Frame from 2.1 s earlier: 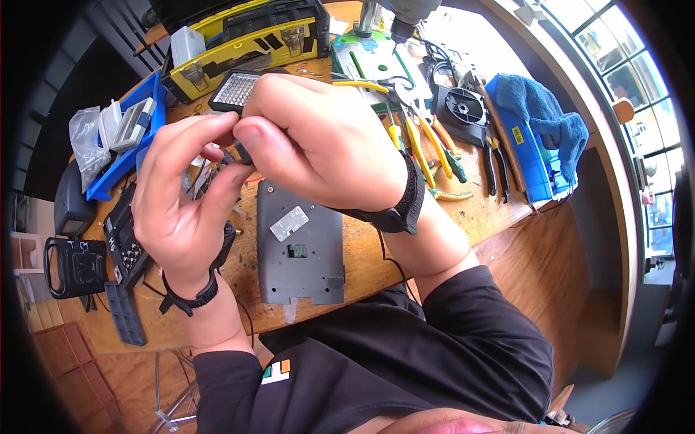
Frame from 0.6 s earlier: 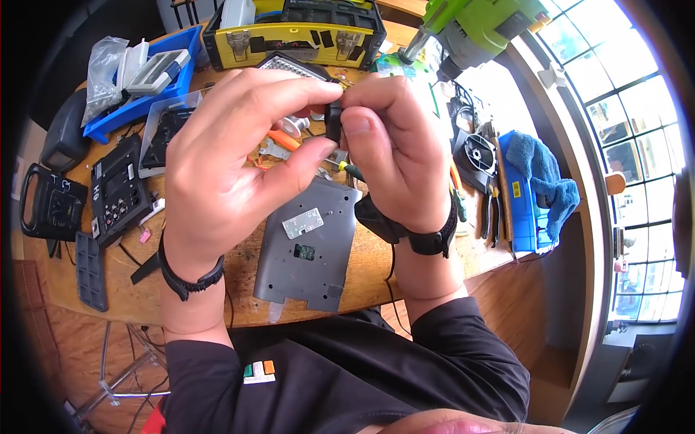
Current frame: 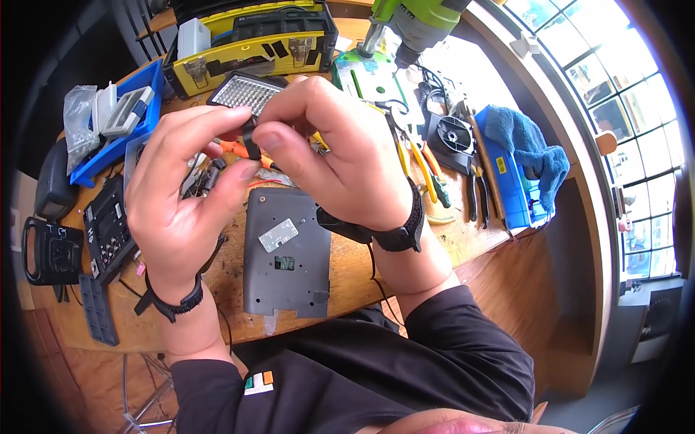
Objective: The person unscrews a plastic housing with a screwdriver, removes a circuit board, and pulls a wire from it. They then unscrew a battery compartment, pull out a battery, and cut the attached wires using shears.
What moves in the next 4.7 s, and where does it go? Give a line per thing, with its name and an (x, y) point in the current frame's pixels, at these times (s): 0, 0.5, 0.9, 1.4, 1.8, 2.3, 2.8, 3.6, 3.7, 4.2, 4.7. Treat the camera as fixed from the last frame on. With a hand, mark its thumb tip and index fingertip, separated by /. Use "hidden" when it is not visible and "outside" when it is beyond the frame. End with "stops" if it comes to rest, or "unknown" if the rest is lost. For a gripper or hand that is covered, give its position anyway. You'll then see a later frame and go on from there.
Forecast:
small black plastic part: (250, 141) (245, 133) (239, 134) (233, 136) (236, 137) (231, 142) (203, 175) hidden hidden hidden (219, 218)
large screwdriver with green and yellow handle: (388, 161) (388, 161) (388, 161) (388, 161) (388, 161) (388, 161) (388, 161) (388, 161) (388, 164) (393, 157) (312, 192)
left hand: (246, 158)/(234, 113) (241, 152)/(227, 106) (237, 155)/(220, 107) (217, 153)/(221, 119) (219, 149)/(225, 128) (214, 144)/(221, 139) (197, 170)/(208, 184) (238, 250)/(231, 247) (243, 246)/(238, 245) (235, 222)/(244, 233) (206, 207)/(227, 229)
right hand: (254, 146)/(270, 123) (261, 140)/(267, 116) (258, 144)/(269, 119) (254, 154)/(267, 128) (255, 156)/(271, 133) (252, 164)/(269, 140) (344, 117)/(368, 86) (386, 186)/(399, 179) (386, 182)/(401, 175) (397, 175)/(408, 169) (329, 208)/(328, 184)

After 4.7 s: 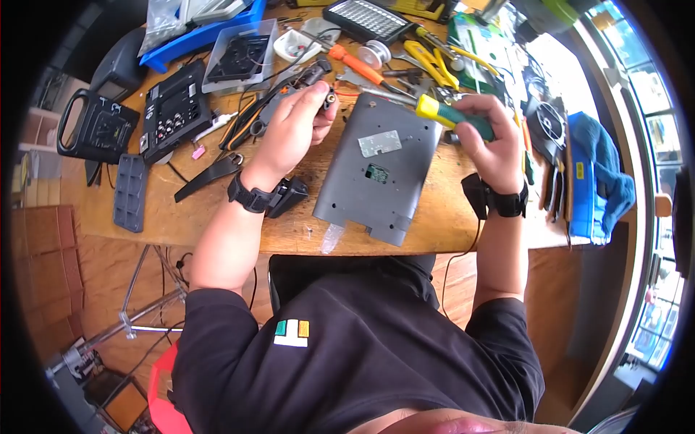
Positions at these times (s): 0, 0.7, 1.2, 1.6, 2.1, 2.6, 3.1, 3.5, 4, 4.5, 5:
small black plastic part: (329, 101) (342, 114) (348, 113) (347, 115) (345, 117) hidden hidden hidden hidden hidden (352, 135)
large screwdriver with green and yellow handle: (432, 110) (415, 132) (417, 135) (418, 138) (500, 95) (487, 133) (477, 127) (467, 136) (469, 141) (485, 138) (470, 149)
left hand: (319, 85)/(333, 115) (337, 96)/(344, 124) (345, 106)/(343, 120) (344, 103)/(343, 121) (341, 106)/(336, 130) (340, 118)/(330, 137) (345, 121)/(332, 140) (355, 124)/(341, 139) stops
right hand: (455, 124)/(459, 102) (433, 147)/(438, 122) (437, 148)/(439, 125) (446, 141)/(443, 124) (526, 111)/(534, 106) (497, 119)/(509, 113) (470, 125)/(483, 116) (468, 121)/(480, 110) (474, 121)/(481, 111) (498, 120)/(507, 106) (518, 138)/(498, 137)

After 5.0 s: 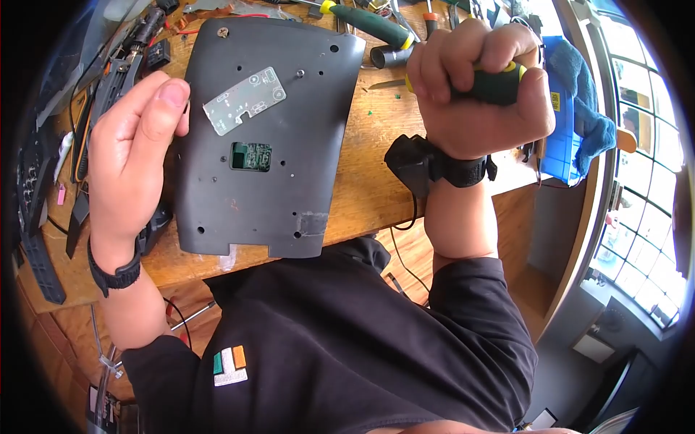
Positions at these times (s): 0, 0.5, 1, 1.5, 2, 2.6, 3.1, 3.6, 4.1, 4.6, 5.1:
large screwdriver with green and yellow handle: (426, 82) (415, 84) (416, 78) (414, 70) (419, 75) (415, 81) (419, 77) (420, 73) (415, 68) (407, 65) (422, 63)
right hand: (537, 79)/(498, 69) (531, 80)/(488, 82) (514, 60)/(463, 65) (482, 33)/(456, 41) (542, 65)/(489, 62) (505, 91)/(447, 81) (520, 56)/(464, 59) (534, 63)/(485, 58) (538, 70)/(493, 40) (521, 56)/(474, 29) (529, 39)/(500, 25)

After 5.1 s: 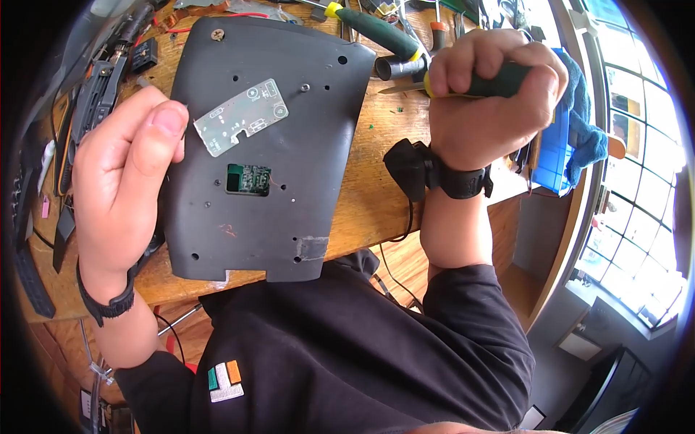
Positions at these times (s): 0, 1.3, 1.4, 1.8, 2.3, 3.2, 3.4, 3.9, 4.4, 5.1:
large screwdriver with green and yellow handle: (437, 84) (478, 95) (477, 95) (470, 93) (470, 95) (466, 99) (470, 101) (467, 104) (458, 108) (461, 99)
right hand: (551, 71)/(524, 53) (562, 79)/(529, 83) (566, 82)/(527, 85) (557, 73)/(515, 76) (565, 80)/(527, 79) (557, 84)/(510, 68) (566, 96)/(521, 75) (573, 109)/(518, 93) (559, 119)/(497, 97) (564, 93)/(508, 69)

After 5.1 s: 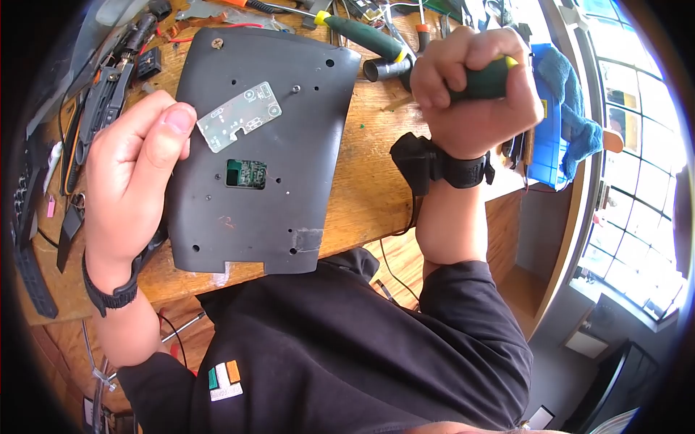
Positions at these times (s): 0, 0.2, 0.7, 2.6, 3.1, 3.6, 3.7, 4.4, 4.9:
large screwdriver with green and yellow handle: (439, 91) (423, 93) hidden (417, 86) (409, 84) (413, 83) (413, 84) (407, 84) (404, 82)
right hand: (538, 76)/(481, 59) (556, 106)/(500, 63) unknown

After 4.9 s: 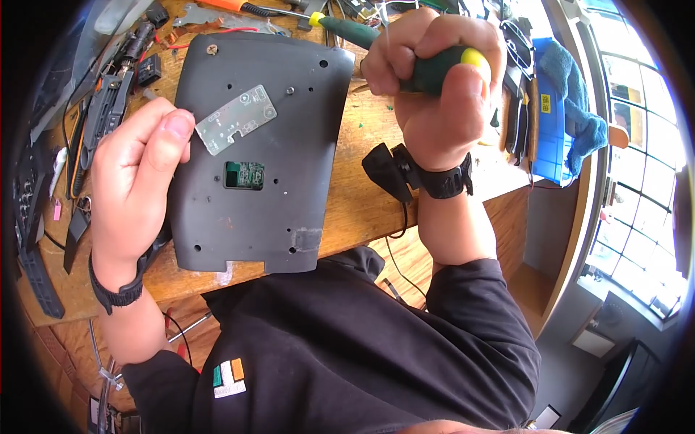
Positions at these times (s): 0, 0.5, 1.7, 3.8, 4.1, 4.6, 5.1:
large screwdriver with green and yellow handle: (395, 80) (434, 75) (407, 62) (404, 82) (400, 81) (408, 87) (398, 97)
right hand: (475, 82)/(423, 45) (565, 107)/(520, 56) (499, 58)/(457, 21) (515, 101)/(453, 49) (494, 105)/(433, 48) (508, 87)/(445, 46) (500, 109)/(436, 52)

